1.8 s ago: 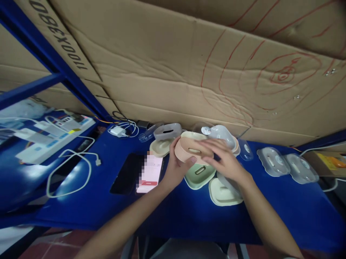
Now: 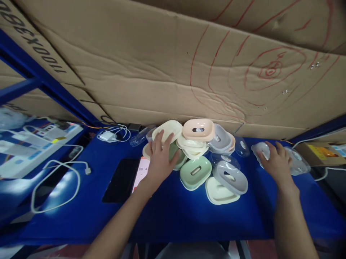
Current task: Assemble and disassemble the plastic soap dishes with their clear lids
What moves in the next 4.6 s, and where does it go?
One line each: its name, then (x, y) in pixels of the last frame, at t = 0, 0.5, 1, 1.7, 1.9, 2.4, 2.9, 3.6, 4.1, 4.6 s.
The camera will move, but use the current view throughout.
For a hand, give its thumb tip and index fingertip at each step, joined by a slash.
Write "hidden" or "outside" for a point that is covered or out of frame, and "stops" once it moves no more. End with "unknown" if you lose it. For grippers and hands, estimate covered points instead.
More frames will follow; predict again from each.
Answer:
cream soap dish base: (167, 132) (147, 143) stops
gray soap dish insert: (263, 153) (264, 151) (183, 155) (172, 147) (170, 146) (168, 144) (166, 139) (166, 132) (167, 135) (165, 138)
clear lid with sticker: (264, 150) (268, 148) (188, 147) (179, 138) (183, 137) (194, 129) (194, 129) hidden hidden hidden
cream soap dish base: hidden hidden (185, 170) (185, 170) (185, 170) (185, 170) (188, 157) (197, 147) (202, 130) (200, 129)
left hand: (178, 149)/(173, 135) (184, 154)/(183, 142) (186, 167)/(190, 148) (182, 152)/(177, 139) (183, 152)/(173, 137) (184, 152)/(155, 135) (181, 149)/(150, 130) (170, 146)/(171, 132) (174, 148)/(171, 133) (176, 149)/(173, 135)
right hand: (256, 149)/(263, 144) (267, 153)/(272, 148) (194, 167)/(195, 143) (187, 152)/(189, 138) (186, 152)/(188, 137) (187, 154)/(184, 144) (189, 173)/(186, 169) (205, 162)/(202, 156) (216, 142)/(213, 134) unknown

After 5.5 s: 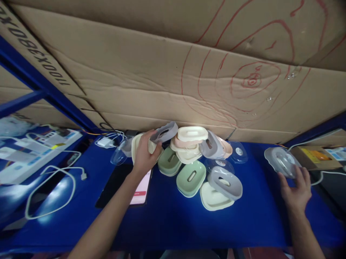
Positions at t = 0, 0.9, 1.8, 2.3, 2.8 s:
gray soap dish insert: (282, 163) (175, 153) (174, 152) (175, 151) (216, 134)
clear lid with sticker: (284, 160) (188, 126) (189, 130) stops
cream soap dish base: hidden hidden (165, 166) (169, 165) (138, 136)
left hand: (162, 143)/(157, 132) (172, 165)/(161, 139) (172, 168)/(161, 139) (173, 170)/(160, 140) (136, 138)/(127, 134)
right hand: (277, 172)/(295, 165) (199, 140)/(198, 129) (181, 163)/(179, 157) (187, 155)/(183, 155) (222, 134)/(222, 137)

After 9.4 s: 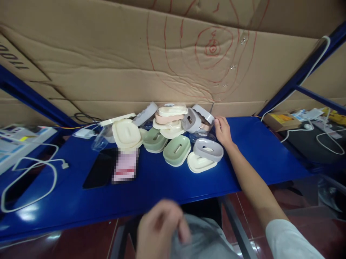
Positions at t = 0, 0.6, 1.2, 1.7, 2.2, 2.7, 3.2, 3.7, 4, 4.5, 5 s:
green soap dish insert: (177, 149) (177, 149) (177, 149) (177, 149) (174, 149) (176, 138) (165, 167) (169, 160) (169, 161) (169, 167) (169, 168)
cream soap dish base: (175, 164) (175, 164) (175, 164) (175, 164) (175, 164) (172, 161) (166, 184) hidden hidden hidden hidden
clear lid with sticker: (203, 135) (203, 135) (203, 135) (203, 135) (203, 135) (203, 135) (203, 135) (203, 135) (203, 135) (202, 136) (189, 147)
left hand: (180, 197)/(186, 197) (198, 155)/(200, 176) (205, 219)/(194, 221) unknown
right hand: (217, 121)/(211, 119) (217, 119)/(214, 116) (215, 122)/(210, 115) (187, 147)/(178, 141) (183, 153)/(178, 151) (186, 151)/(182, 144) (172, 180)/(167, 181) (176, 173)/(166, 166) (174, 175)/(167, 168) (201, 141)/(199, 133) (191, 153)/(185, 143)

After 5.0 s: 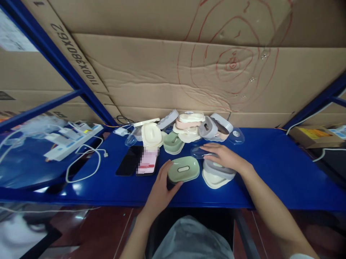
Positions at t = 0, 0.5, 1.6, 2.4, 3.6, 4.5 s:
green soap dish insert: (183, 169) (180, 170) (210, 157) (247, 156) stops
clear lid with sticker: (203, 152) (181, 166) (212, 152) (249, 151) stops
gray soap dish insert: (219, 168) (219, 168) hidden (196, 146) (189, 158) (194, 161)
cream soap dish base: (216, 179) (216, 179) (216, 179) (193, 167) hidden hidden
left hand: (179, 180)/(173, 162) (179, 180)/(169, 160) (176, 182)/(172, 165) (189, 169)/(193, 163) (188, 170)/(184, 163) (188, 171)/(187, 144)
right hand: (205, 158)/(199, 148) (188, 179)/(179, 169) (220, 171)/(216, 154) (202, 163)/(191, 158) (189, 137)/(197, 124) (208, 172)/(206, 153)

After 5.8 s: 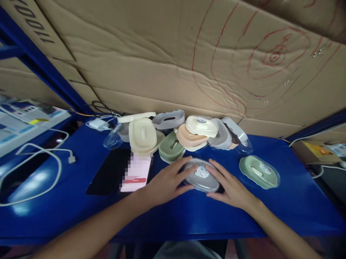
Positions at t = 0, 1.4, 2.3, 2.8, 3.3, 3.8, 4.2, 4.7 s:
cream soap dish base: (143, 135) (143, 135) (146, 132) (150, 135) (194, 189) (200, 191) hidden hidden
clear lid with sticker: (202, 173) (254, 173) stops
gray soap dish insert: (201, 178) (252, 177) stops
green soap dish insert: (172, 146) (192, 169) (197, 170) (201, 168) (213, 163) (197, 174) (191, 182) (193, 179)
left hand: (191, 185)/(197, 168) (187, 186)/(197, 184) (154, 140)/(153, 142) (154, 151)/(156, 148) (183, 198)/(186, 198) (191, 195)/(196, 182) (191, 199)/(194, 187) (191, 193)/(197, 183)
right hand: (210, 194)/(208, 167) (205, 180)/(199, 167) (204, 185)/(200, 176) (207, 182)/(205, 173) (221, 166)/(218, 168) (214, 184)/(201, 180) (207, 191)/(196, 188) (203, 192)/(198, 184)

